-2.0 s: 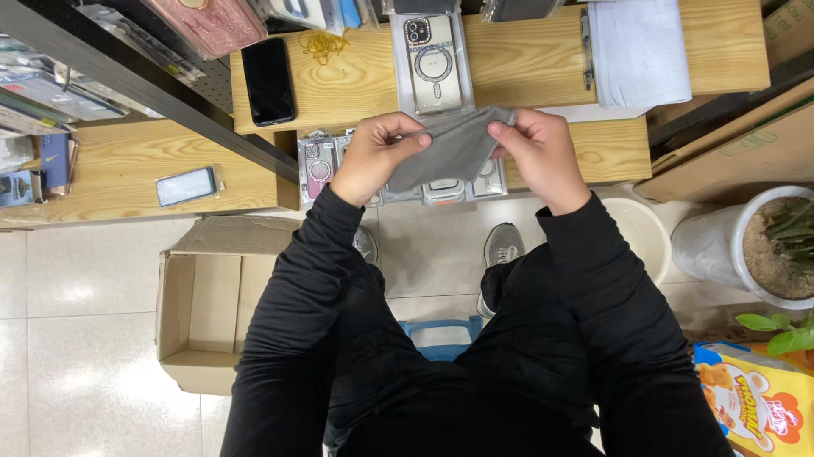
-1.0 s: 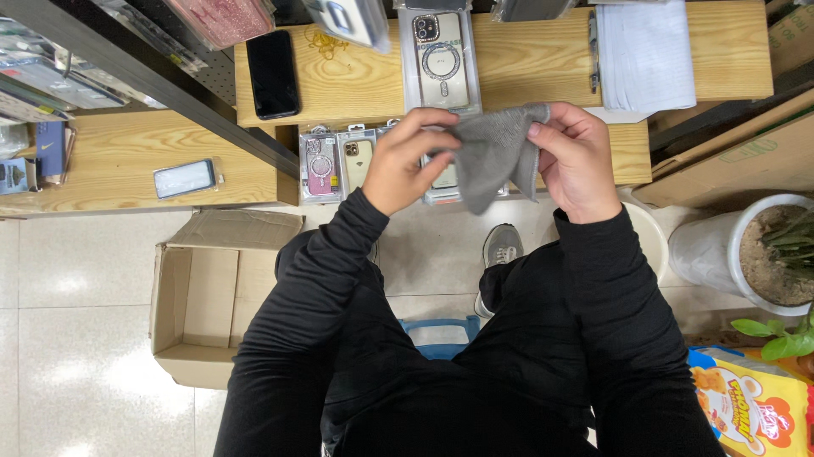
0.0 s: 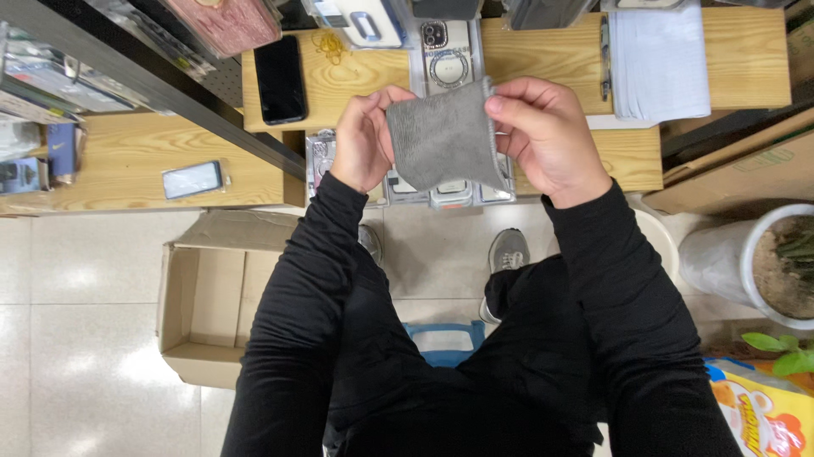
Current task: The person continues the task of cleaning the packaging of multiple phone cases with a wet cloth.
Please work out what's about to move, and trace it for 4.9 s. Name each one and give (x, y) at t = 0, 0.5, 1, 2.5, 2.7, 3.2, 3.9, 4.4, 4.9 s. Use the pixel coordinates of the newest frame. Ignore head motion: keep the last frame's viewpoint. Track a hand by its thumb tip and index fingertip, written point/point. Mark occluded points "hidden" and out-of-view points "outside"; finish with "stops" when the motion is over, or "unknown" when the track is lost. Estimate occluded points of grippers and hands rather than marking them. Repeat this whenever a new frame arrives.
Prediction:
grey cleaning cloth: (443, 137) (443, 140) (456, 175) (624, 93) (624, 103) (496, 146) (470, 175) (424, 234) (515, 178)
packaged clear phone case with blue trim: hidden hidden hidden (521, 176) (485, 139) (437, 175) (447, 231) (412, 166) (422, 191)
left hand: (387, 110)/(412, 110) (411, 113)/(405, 134) (435, 130)/(429, 130) (491, 198)/(494, 203) (463, 214)/(466, 194) (411, 193)/(451, 155) (437, 199)/(484, 194) (345, 152)/(401, 125) (398, 163)/(447, 147)
right hand: (489, 111)/(492, 105) (494, 123)/(493, 128) (500, 131)/(460, 142) (681, 87)/(662, 70) (656, 98)/(658, 89) (520, 155)/(506, 147) (446, 265)/(438, 174) (415, 313)/(380, 262) (533, 203)/(495, 153)

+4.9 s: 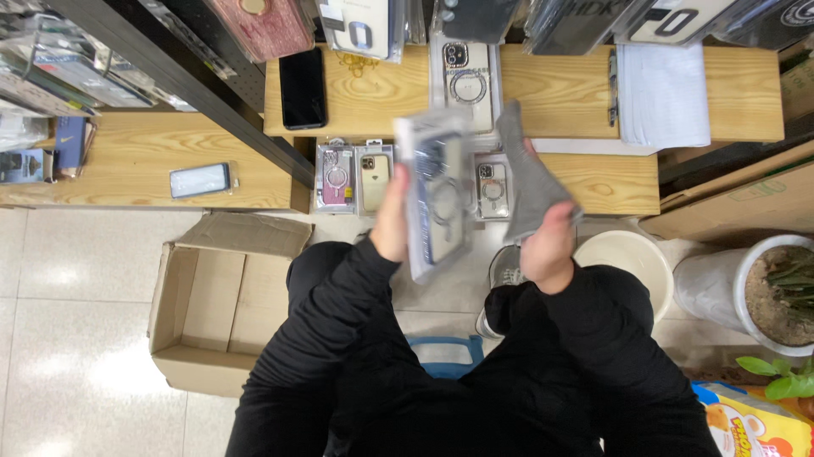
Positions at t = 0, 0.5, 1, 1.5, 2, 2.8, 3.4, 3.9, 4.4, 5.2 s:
grey cleaning cloth: (532, 180) (480, 177) (422, 244) (512, 159) (484, 170) (501, 180) (409, 239) (462, 217) (538, 172) (541, 168)
packaged clear phone case with blue trim: (438, 190) (457, 224) (404, 163) (445, 197) (457, 222) (437, 191) (400, 164) (354, 147) (468, 215) (460, 207)
left hand: (417, 160)/(463, 148) (434, 179)/(477, 171) (353, 152)/(408, 118) (409, 162)/(447, 148) (430, 173)/(478, 172) (412, 155)/(418, 133) (345, 147)/(413, 128) (296, 132)/(352, 101) (420, 167)/(443, 164) (420, 155)/(434, 157)
right hand: (549, 205)/(512, 156) (445, 249)/(439, 182) (410, 308)/(382, 268) (521, 213)/(500, 148) (454, 243)/(443, 179) (528, 200)/(495, 160) (410, 317)/(374, 268) (477, 230)/(434, 207) (565, 209)/(524, 140) (588, 175)/(534, 127)

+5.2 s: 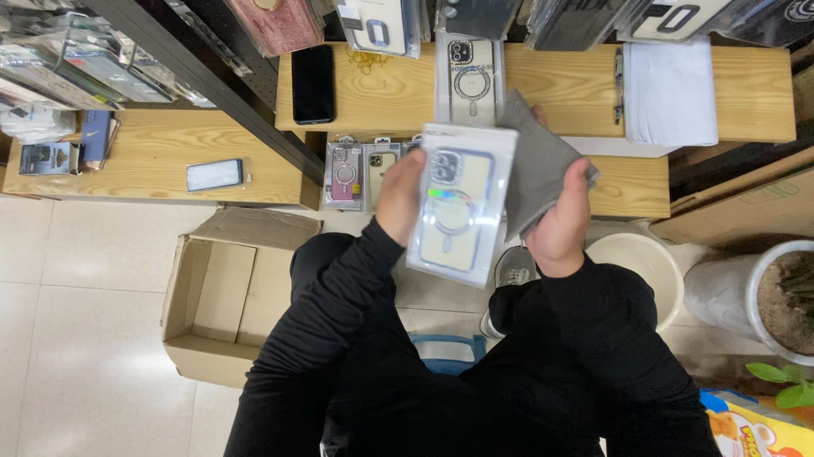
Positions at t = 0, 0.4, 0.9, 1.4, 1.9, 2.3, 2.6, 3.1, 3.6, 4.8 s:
grey cleaning cloth: (537, 163) (486, 193) (496, 203) (509, 200) (474, 229) (478, 216) (480, 210) (488, 224) (476, 224) (478, 214)
packaged clear phone case with blue trim: (460, 203) (430, 165) (401, 155) (445, 183) (378, 151) (363, 141) (373, 138) (390, 178) (372, 179) (358, 159)
left hand: (422, 151)/(436, 155) (387, 140)/(413, 136) (350, 133)/(370, 129) (390, 172)/(416, 161) (326, 142)/(335, 133) (294, 144)/(320, 117) (339, 183)/(374, 119) (418, 247)/(380, 131) (419, 234)/(345, 130) (427, 193)/(379, 157)
right hand: (581, 169)/(531, 124) (489, 216)/(471, 173) (536, 201)/(490, 162) (527, 206)/(497, 160) (478, 237)/(450, 202) (517, 219)/(503, 195) (526, 200)/(488, 175) (529, 198)/(477, 170) (515, 199)/(469, 183) (524, 189)/(485, 175)

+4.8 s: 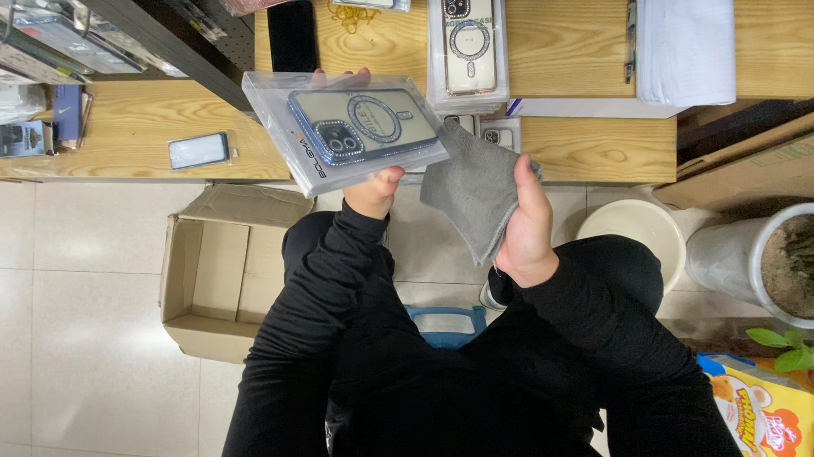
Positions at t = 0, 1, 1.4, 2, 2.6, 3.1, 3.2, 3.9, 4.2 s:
grey cleaning cloth: (476, 188) (469, 168) (485, 139) (438, 202) (470, 175) (566, 106) (555, 109) (455, 172) (480, 152)
packaged clear phone case with blue trim: (346, 129) (431, 103) (458, 106) (414, 102) (468, 112) (502, 157) (487, 137) (426, 103) (451, 112)
left hand: (421, 164)/(368, 127) (444, 153)/(393, 93) (484, 211)/(438, 89) (416, 140)/(397, 77) (455, 234)/(454, 116) (489, 251)/(491, 145) (485, 235)/(472, 126) (435, 180)/(411, 94) (468, 207)/(438, 108)
right hand: (525, 159)/(483, 144) (470, 216)/(451, 161) (493, 201)/(474, 137) (446, 268)/(424, 205) (478, 240)/(459, 181) (593, 106)/(573, 74) (597, 114)/(578, 92) (446, 224)/(439, 170) (470, 208)/(466, 146)

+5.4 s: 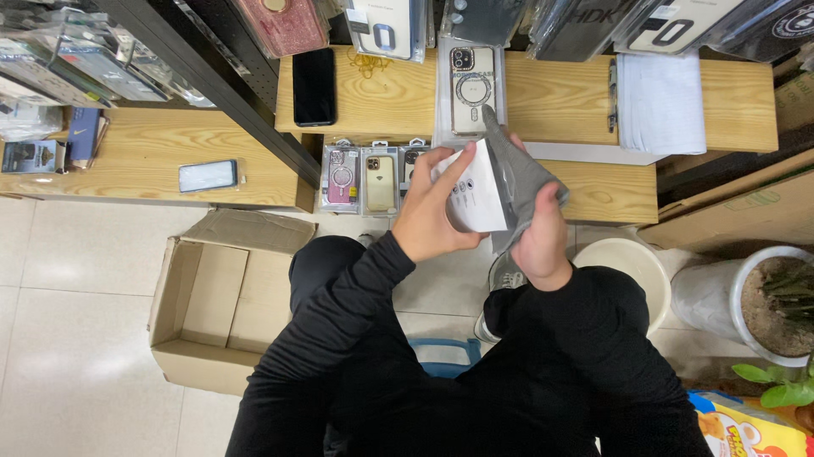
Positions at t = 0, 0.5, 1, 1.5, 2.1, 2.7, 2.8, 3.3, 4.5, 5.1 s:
grey cleaning cloth: (519, 178) (517, 184) (530, 182) (523, 174) (513, 176) (483, 175) (487, 177) (489, 200) (480, 189) (519, 179)
packaged clear phone case with blue trim: (473, 188) (462, 182) (477, 208) (458, 181) (439, 167) (406, 153) (412, 158) (403, 145) (418, 150) (455, 179)
left hand: (483, 242)/(471, 151) (466, 224)/(467, 147) (479, 258)/(481, 172) (472, 224)/(462, 147) (454, 200)/(435, 136) (435, 189)/(421, 126) (441, 191)/(426, 131) (426, 183)/(403, 115) (441, 196)/(408, 120) (466, 229)/(455, 148)
right hand: (559, 190)/(509, 145) (562, 191)/(512, 143) (586, 191)/(511, 153) (570, 187)/(511, 144) (538, 194)/(505, 162) (481, 199)/(480, 168) (491, 191)/(487, 163) (521, 193)/(521, 184) (488, 212)/(470, 180) (555, 171)/(506, 139)

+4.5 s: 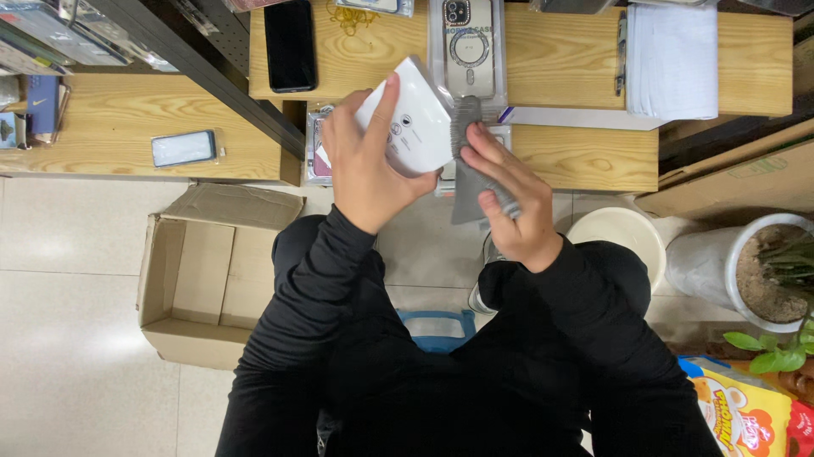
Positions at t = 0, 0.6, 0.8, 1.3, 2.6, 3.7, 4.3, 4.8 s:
grey cleaning cloth: (476, 165) (519, 153) (519, 148) (518, 160) (508, 165) (516, 149) (485, 153) (479, 151)
packaged clear phone case with blue trim: (407, 121) (448, 153) (456, 160) (401, 122) (429, 137) (412, 125) (428, 147) (458, 194)
left hand: (433, 171)/(394, 87) (461, 206)/(448, 118) (468, 210)/(457, 124) (428, 171)/(401, 86) (439, 186)/(427, 100) (433, 172)/(403, 92) (474, 174)/(388, 101) (467, 174)/(440, 126)
right hand: (485, 192)/(464, 155) (560, 144)/(504, 107) (569, 138)/(508, 99) (587, 134)/(529, 119) (560, 133)/(526, 135) (577, 143)/(553, 128) (503, 196)/(481, 142) (483, 216)/(455, 142)

